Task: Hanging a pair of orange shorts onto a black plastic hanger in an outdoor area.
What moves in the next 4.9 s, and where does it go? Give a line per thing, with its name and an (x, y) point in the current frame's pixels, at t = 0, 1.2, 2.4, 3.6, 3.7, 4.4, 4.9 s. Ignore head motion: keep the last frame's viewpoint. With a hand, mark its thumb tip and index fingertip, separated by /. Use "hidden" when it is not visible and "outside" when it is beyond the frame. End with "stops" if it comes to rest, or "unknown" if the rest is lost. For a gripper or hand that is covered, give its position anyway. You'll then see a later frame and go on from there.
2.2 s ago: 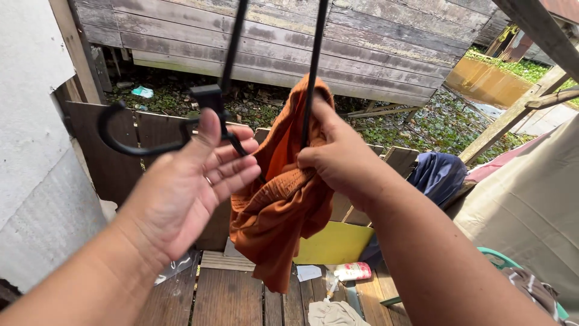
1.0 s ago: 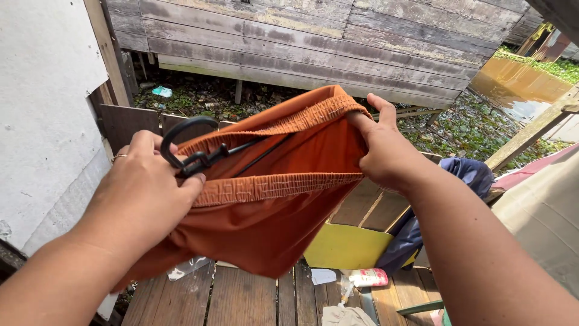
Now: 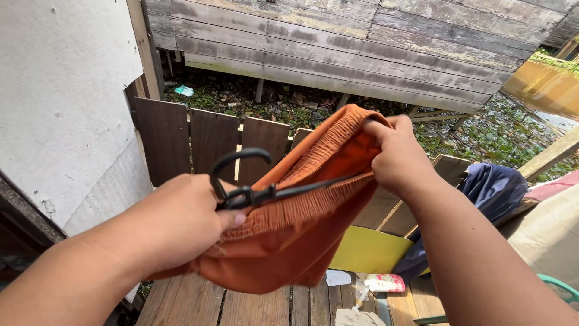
orange shorts: (285, 222) (245, 244) (322, 252) (258, 239) (259, 232) (274, 204) (272, 244)
black plastic hanger: (261, 196) (249, 171) (308, 234) (265, 183) (255, 174) (258, 147) (281, 180)
left hand: (247, 212)/(239, 216) (260, 189)/(254, 197) (304, 254)/(289, 253) (261, 201)/(251, 206) (254, 191)/(248, 196) (251, 159)/(241, 169) (270, 197)/(255, 220)
right hand: (384, 160)/(365, 136) (300, 202)/(286, 189) (357, 184)/(345, 152) (305, 159)/(290, 158) (314, 156)/(300, 154) (378, 130)/(357, 101) (347, 137)/(311, 102)

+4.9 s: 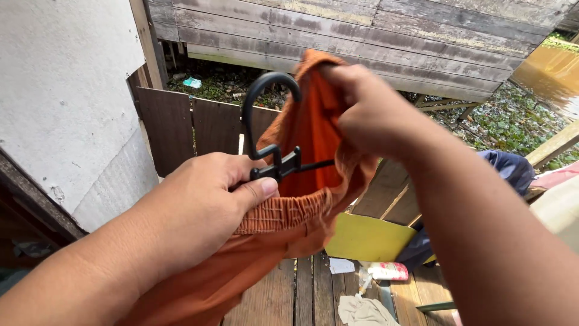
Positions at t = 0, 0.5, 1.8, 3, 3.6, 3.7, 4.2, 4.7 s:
orange shorts: (271, 231) (232, 240) (246, 223) (271, 204) (260, 193) (261, 187) (286, 136) (312, 130)
black plastic hanger: (280, 168) (266, 146) (273, 140) (273, 118) (277, 98) (273, 77) outside outside
left hand: (269, 184)/(255, 207) (233, 157)/(236, 179) (174, 152)/(181, 151) (230, 143)/(235, 153) (236, 122)/(236, 136) (233, 104)/(232, 116) (228, 10)/(234, 22) outside
right hand: (347, 126)/(311, 92) (282, 162)/(262, 126) (280, 151)/(271, 129) (332, 131)/(337, 88) (385, 130)/(382, 101) (387, 115)/(386, 92) (436, 43)/(431, 40) (499, 58)/(487, 63)

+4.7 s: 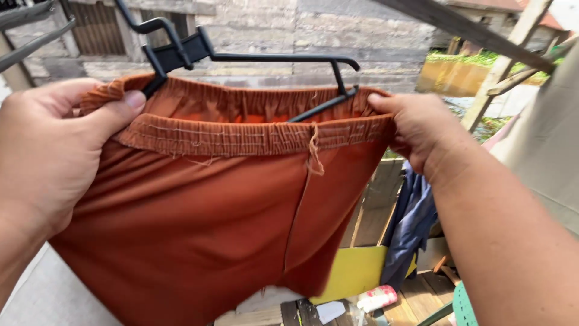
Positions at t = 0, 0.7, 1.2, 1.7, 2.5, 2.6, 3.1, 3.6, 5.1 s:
orange shorts: (231, 199) (209, 215) (199, 223) (192, 234) (193, 264) (190, 280) (184, 285) outside (202, 308)
black plastic hanger: (183, 56) (204, 70) (178, 82) (176, 103) (210, 151) (217, 159) (188, 169) (177, 189) (161, 182)
left hand: (138, 99)/(145, 87) (148, 105)/(155, 89) (123, 131)/(144, 130) (115, 150)/(138, 153) (155, 189)/(169, 196) (158, 199)/(169, 202) (136, 218)/(154, 226) (119, 229)/(140, 233) (81, 264)/(41, 197)
right hand: (374, 97)/(369, 101) (342, 120)/(350, 107) (328, 110)/(333, 101) (306, 124)/(329, 85) (314, 169)/(315, 106) (307, 181)/(304, 139) (299, 188)/(318, 138) (309, 212)/(333, 138) (219, 233)/(195, 201)

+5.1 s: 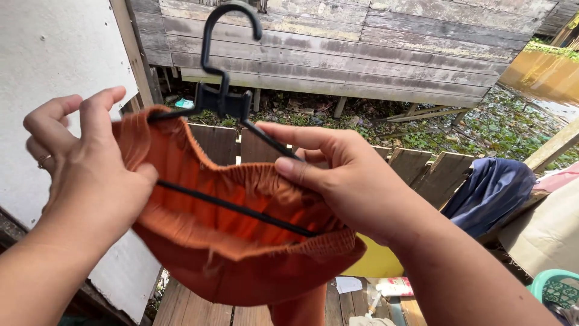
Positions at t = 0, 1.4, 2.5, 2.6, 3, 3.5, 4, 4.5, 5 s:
orange shorts: (244, 235) (242, 214) (230, 222) (226, 232) (247, 259) (258, 270) (259, 272) (264, 282) (271, 272)
black plastic hanger: (223, 105) (283, 72) (255, 70) (239, 79) (270, 143) (245, 169) (248, 166) (270, 169) (286, 161)
left hand: (140, 170)/(113, 99) (85, 109)/(80, 106) (75, 138)/(64, 120) (66, 146)/(50, 118) (87, 158)/(66, 116) (149, 201)/(148, 182) (139, 205)/(139, 202) (142, 212)/(150, 217) (147, 207)/(159, 214)
right hand: (278, 165)/(257, 130) (338, 131)/(317, 104) (333, 135)/(299, 81) (317, 142)/(284, 92) (317, 186)/(303, 155) (300, 216)/(281, 182) (307, 219)/(285, 186) (326, 217)/(305, 188) (339, 206)/(334, 186)

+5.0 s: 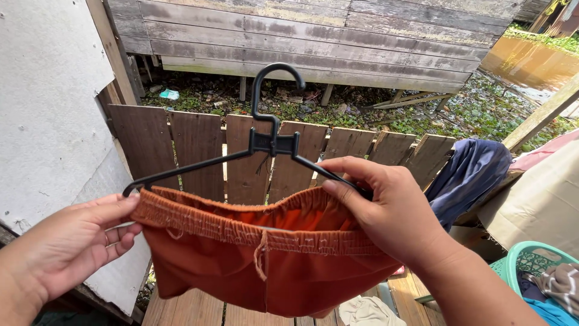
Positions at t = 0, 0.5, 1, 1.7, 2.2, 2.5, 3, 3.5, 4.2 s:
orange shorts: (262, 258) (268, 255) (272, 254) (277, 262) (269, 213) (245, 175) (256, 200) (242, 215) (240, 206)
black plastic hanger: (273, 145) (279, 138) (276, 154) (279, 148) (260, 67) (225, 33) (271, 44) (271, 36) (311, 72)
left hand: (131, 199)/(145, 206) (138, 204)/(147, 203) (166, 232)/(167, 220) (193, 260)/(188, 259) (142, 147)/(158, 160) (120, 122)/(144, 131) (158, 110)/(179, 128) (213, 88)/(234, 105) (228, 108)/(252, 132)
right hand: (327, 188)/(323, 169) (336, 178)/(332, 157) (342, 167)/(331, 152) (345, 158)/(335, 147) (407, 92)/(411, 71) (408, 98)/(397, 96) (385, 111)/(410, 84) (195, 157)/(238, 112) (338, 123)/(337, 116)

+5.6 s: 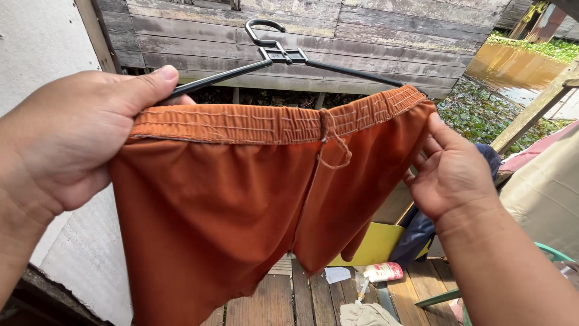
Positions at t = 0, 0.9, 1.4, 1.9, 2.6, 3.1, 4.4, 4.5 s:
orange shorts: (262, 190) (258, 212) (278, 218) (241, 228) (270, 235) (243, 235) (261, 259) (264, 255)
black plastic hanger: (284, 58) (293, 55) (323, 24) (372, 92) (337, 85) (343, 103) (360, 142) (356, 140)
left hand: (164, 74)/(193, 114) (159, 92)/(180, 94) (170, 79)/(201, 79) (225, 108)/(251, 113) (208, 111)/(233, 115) (205, 112)/(229, 116) (226, 144)/(245, 146) (224, 143)/(244, 147)
right hand: (435, 115)/(422, 111) (439, 124)/(430, 125) (454, 111)/(413, 112) (289, 161)/(279, 169) (272, 168)/(277, 157) (326, 163)/(324, 183) (316, 196)/(297, 202) (324, 178)/(304, 181)

